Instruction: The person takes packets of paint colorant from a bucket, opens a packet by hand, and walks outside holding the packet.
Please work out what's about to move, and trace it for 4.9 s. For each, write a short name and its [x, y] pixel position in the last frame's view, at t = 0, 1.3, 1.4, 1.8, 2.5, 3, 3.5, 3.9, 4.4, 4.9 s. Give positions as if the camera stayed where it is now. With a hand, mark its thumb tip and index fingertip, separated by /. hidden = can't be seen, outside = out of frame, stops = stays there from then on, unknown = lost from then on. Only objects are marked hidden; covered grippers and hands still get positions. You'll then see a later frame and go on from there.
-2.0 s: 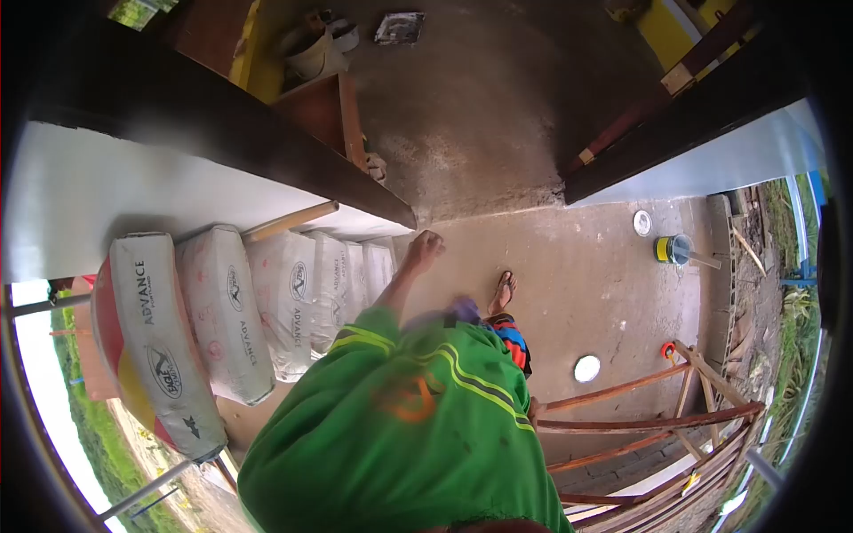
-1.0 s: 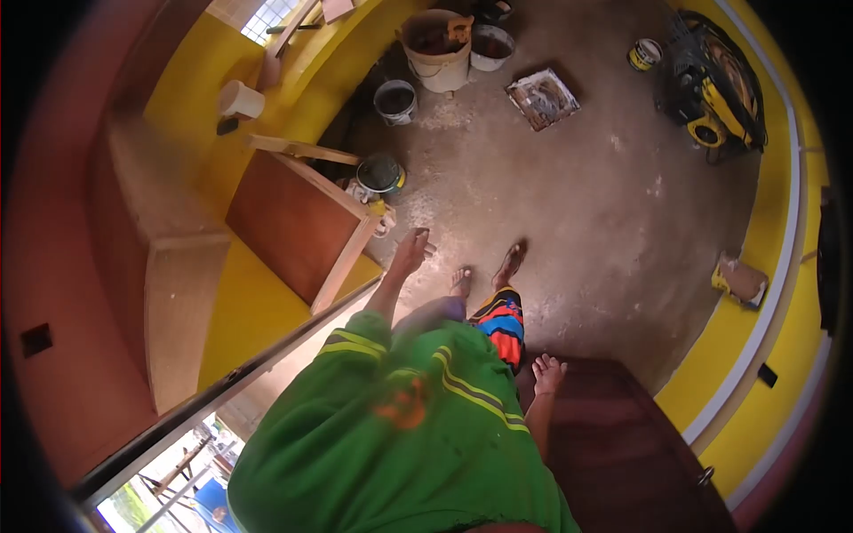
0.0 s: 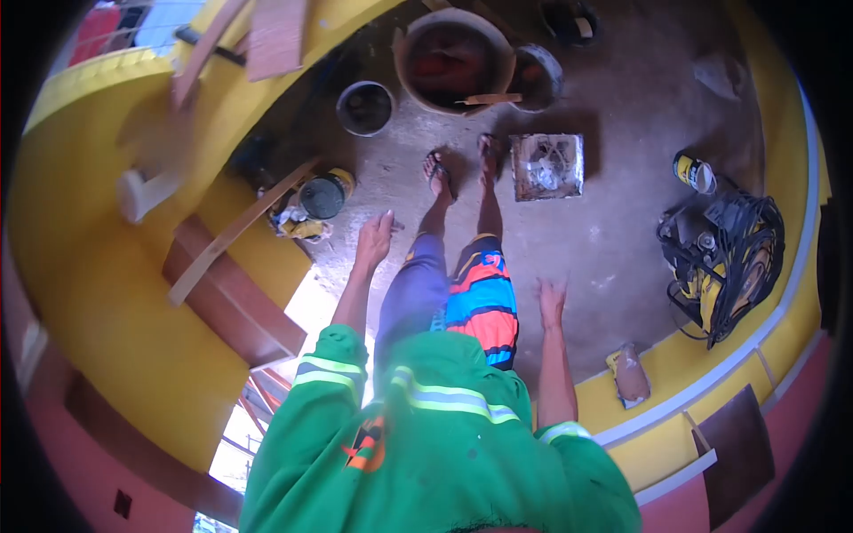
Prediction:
clear plastic bag with red contents: [444, 69] [446, 53] [417, 84] [412, 146] [574, 174] [553, 209] [570, 204] [607, 174] [548, 50] [424, 58]
yellow colorant packet with blue top: hidden hidden hidden hidden hidden hidden [429, 59] [422, 69] [375, 122] [333, 183]
yellow colorant packet with black and green top: hidden hidden hidden hidden hidden hidden [439, 70] [449, 87] [399, 140] [363, 183]
left hand: [390, 214]/[394, 221] [409, 108]/[410, 99] [393, 153]/[388, 147] [428, 209]/[428, 188] [451, 65]/[445, 62] [437, 74]/[431, 70] [437, 68]/[429, 66] [433, 67]/[443, 72] [393, 142]/[412, 116] [362, 174]/[356, 162]
right hand: [541, 281]/[568, 269] [575, 190]/[597, 172] [571, 182]/[592, 162] [445, 193]/[433, 136] [592, 223]/[598, 213] [583, 237]/[597, 235] [602, 238]/[613, 243] [658, 238]/[678, 228] [631, 60]/[660, 32] [470, 47]/[499, 19]

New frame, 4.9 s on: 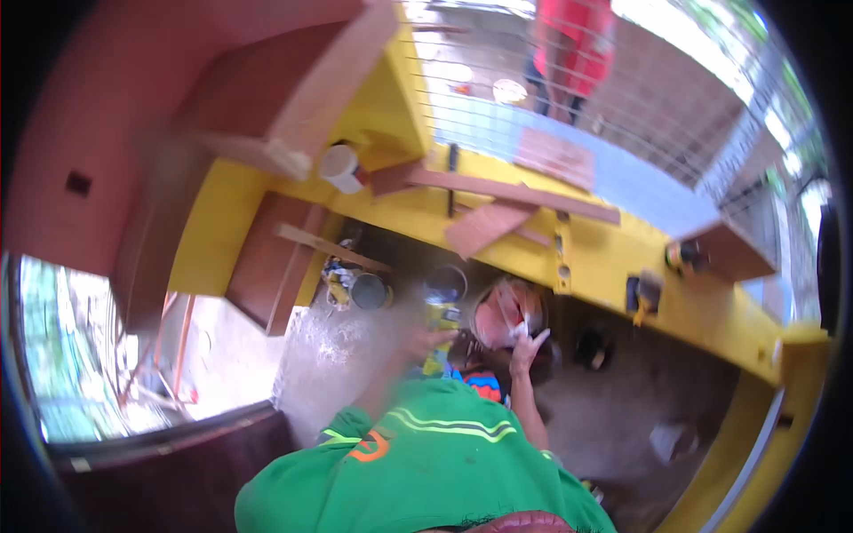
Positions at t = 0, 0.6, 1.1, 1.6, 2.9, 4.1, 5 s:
yellow colorant packet with blue top: [437, 326] [469, 309] [477, 343] [484, 333] [544, 335] [539, 343] hidden
yellow colorant packet with black and green top: [445, 338] [482, 326] [523, 337] [550, 408] [575, 354] [548, 372] [541, 377]
left hand: [450, 337]/[451, 330] [487, 313]/[483, 316] [482, 340]/[493, 337] [489, 328]/[492, 336] [564, 334]/[566, 327] [551, 357]/[562, 338] [551, 344]/[552, 328]
right hand: [523, 330]/[547, 329] [496, 324]/[522, 308] [534, 341]/[551, 325] [566, 407]/[571, 408] [595, 386]/[629, 375] [568, 366]/[621, 334] [580, 355]/[627, 331]

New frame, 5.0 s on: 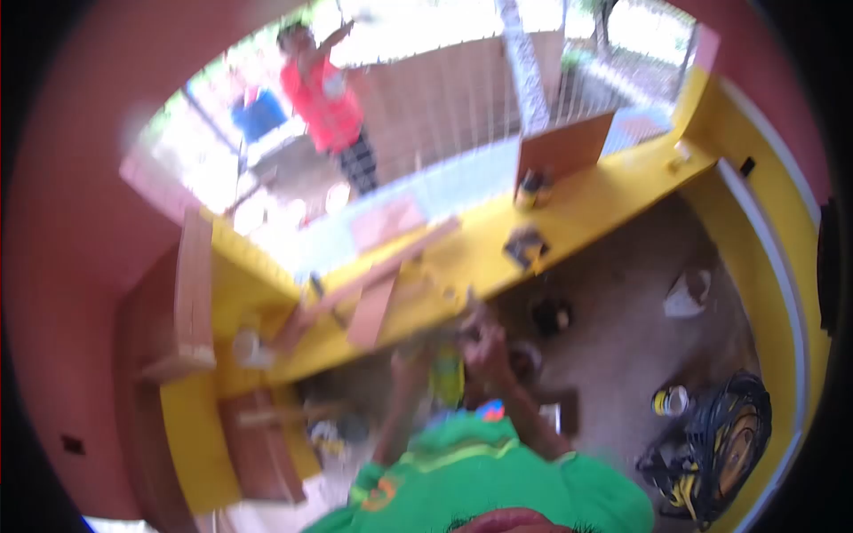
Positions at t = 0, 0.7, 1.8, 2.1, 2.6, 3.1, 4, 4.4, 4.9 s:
yellow colorant packet with blue top: hidden [418, 354] [408, 363] [411, 355] [415, 370] [416, 372] [429, 383] [430, 397] [418, 384]
yellow colorant packet with black and green top: [449, 373] [451, 359] [441, 362] [443, 361] [443, 379] [444, 377] [453, 386] [453, 392] [446, 382]
left hand: [436, 347]/[429, 337] [438, 336]/[441, 329] [425, 346]/[424, 338] [428, 350]/[423, 341] [429, 361]/[427, 354] [425, 361]/[423, 356] [442, 366]/[438, 360] [435, 382]/[430, 373] [423, 373]/[421, 374]
right hand: [461, 335]/[476, 288] [464, 330]/[482, 291] [443, 336]/[456, 293] [442, 333]/[457, 293] [403, 302]/[365, 236] [642, 236]/[655, 198] [548, 263]/[534, 228] [491, 301]/[484, 275] [446, 385]/[461, 340]

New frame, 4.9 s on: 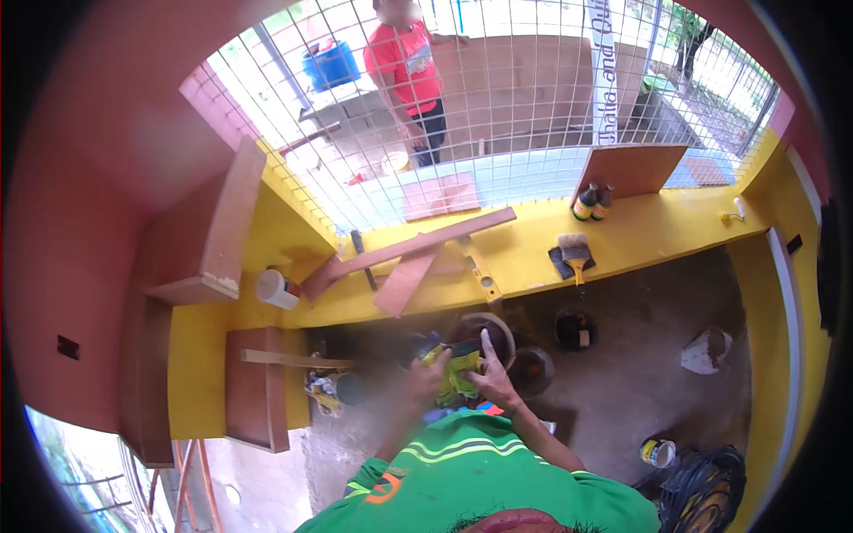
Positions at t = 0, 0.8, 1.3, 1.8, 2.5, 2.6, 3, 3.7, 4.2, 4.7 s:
yellow colorant packet with blue top: [435, 365] [431, 372] [433, 363] [415, 380] [382, 404] [371, 410] [328, 430] [307, 472] [298, 465] [299, 416]
yellow colorant packet with black and green top: [462, 370] [460, 372] [460, 372] [437, 380] [400, 410] [401, 418] [338, 440] [320, 476] [318, 464] [321, 433]
left hand: [443, 356]/[440, 356] [448, 353]/[443, 342] [445, 360]/[442, 351] [426, 367]/[424, 361] [384, 399]/[382, 393] [377, 401]/[375, 393] [329, 424]/[327, 418] [303, 461]/[304, 455] [302, 459]/[299, 449] [309, 418]/[292, 380]
right hand: [463, 373]/[489, 333] [460, 349]/[479, 307] [456, 354]/[476, 309] [438, 364]/[450, 321] [385, 393]/[392, 346] [382, 399]/[388, 352] [337, 424]/[327, 384] [308, 462]/[295, 426] [303, 452]/[292, 414] [392, 396]/[386, 336]

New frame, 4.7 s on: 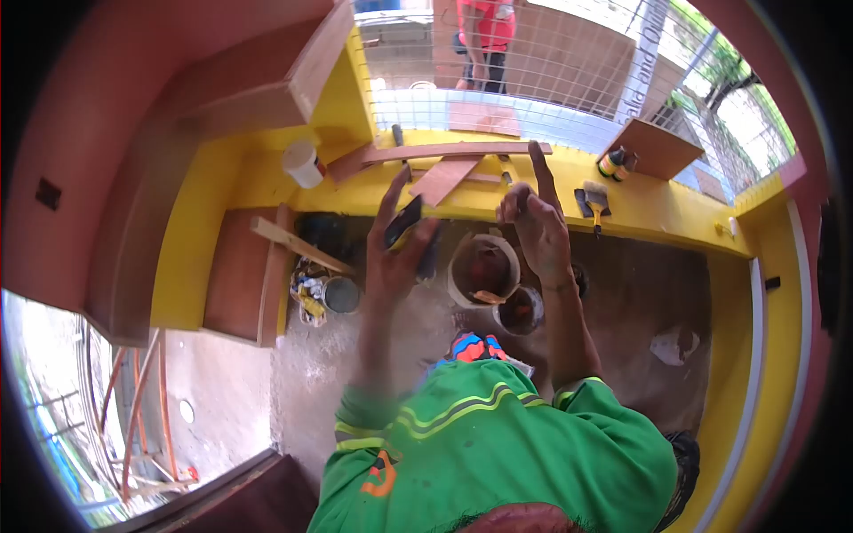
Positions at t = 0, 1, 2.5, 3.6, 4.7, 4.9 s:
yellow colorant packet with blue top: [404, 227] [590, 116] [536, 186] [378, 334] [232, 459] [189, 463]
yellow colorant packet with black and green top: [428, 251] [604, 139] [545, 196] [401, 316] [232, 450] [180, 455]
left hand: [424, 225]/[406, 183] [605, 119]/[593, 57] [552, 191]/[552, 157] [389, 316]/[381, 308] [226, 451]/[229, 447] [185, 457]/[185, 453]
right hand: [535, 203]/[525, 154] [671, 124]/[634, 70] [660, 78]/[648, 51] [414, 309]/[411, 250] [228, 439]/[205, 409] [171, 447]/[151, 419]

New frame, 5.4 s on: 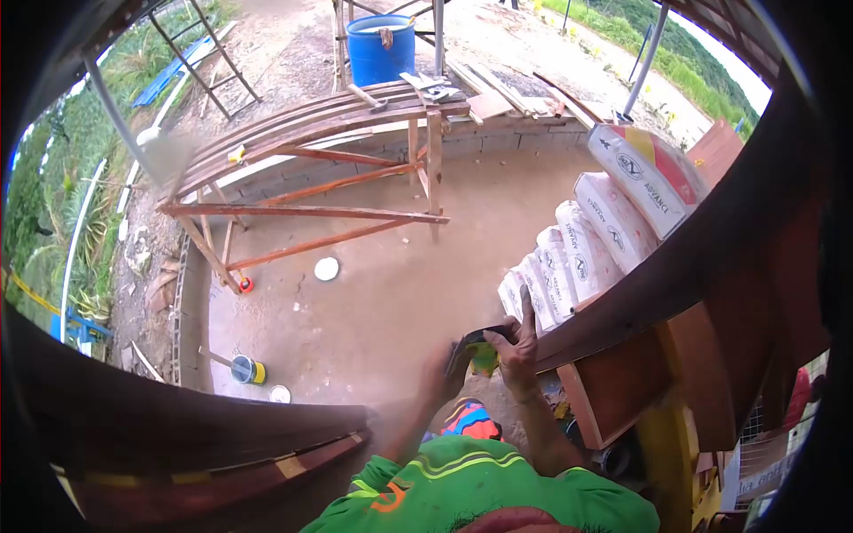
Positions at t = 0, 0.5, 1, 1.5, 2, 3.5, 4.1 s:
yellow colorant packet with blue top: [460, 358] [441, 209] [473, 148] [513, 119] [532, 100] [580, 83] [603, 61]
yellow colorant packet with black and green top: [486, 353] [460, 210] [501, 143] [539, 136] [564, 104] [591, 79] [599, 62]
left hand: [466, 354]/[464, 348] [452, 202]/[453, 202] [473, 133]/[480, 141] [521, 115]/[522, 120] [538, 98]/[537, 101] [582, 81]/[583, 84] [602, 59]/[603, 62]
right hand: [489, 333]/[523, 292] [465, 185]/[490, 168] [511, 131]/[530, 128] [552, 131]/[569, 134] [570, 100]/[582, 102] [594, 75]/[601, 77] [616, 87]/[621, 92]

